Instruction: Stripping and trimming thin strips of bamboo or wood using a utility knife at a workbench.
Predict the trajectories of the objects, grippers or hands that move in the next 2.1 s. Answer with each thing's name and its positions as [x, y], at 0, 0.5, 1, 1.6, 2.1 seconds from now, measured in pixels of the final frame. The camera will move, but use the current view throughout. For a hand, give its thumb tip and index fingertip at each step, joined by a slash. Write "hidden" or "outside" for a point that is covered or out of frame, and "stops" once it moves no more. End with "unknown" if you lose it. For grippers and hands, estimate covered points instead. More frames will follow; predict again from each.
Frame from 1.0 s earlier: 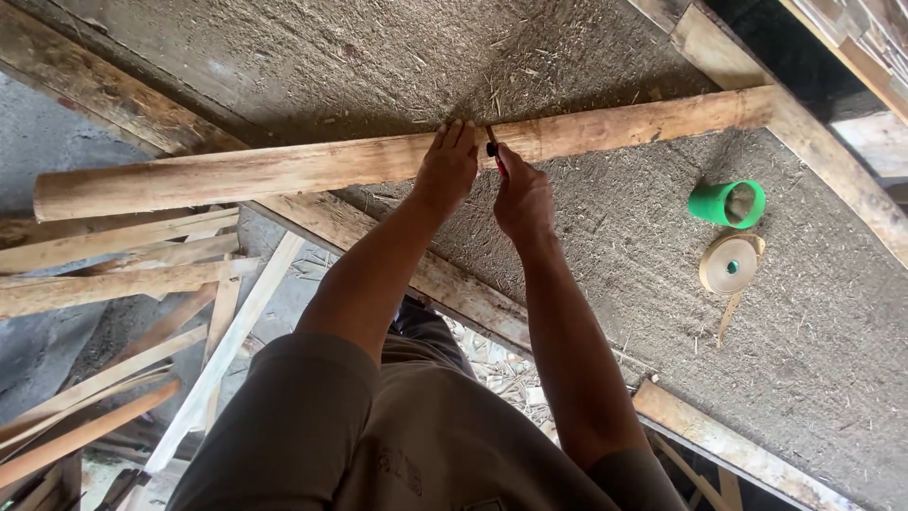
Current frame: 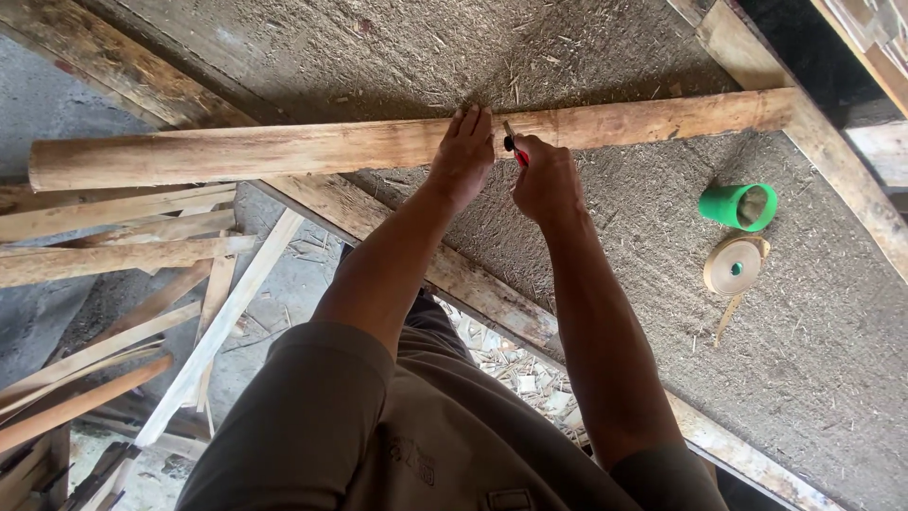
red utility knife: [514, 146] [514, 151] [515, 156] [513, 161] [513, 171]
right hand: [525, 168]/[514, 140] [532, 169]/[517, 147] [528, 171]/[516, 155] [525, 177]/[515, 162] [527, 183]/[516, 170]

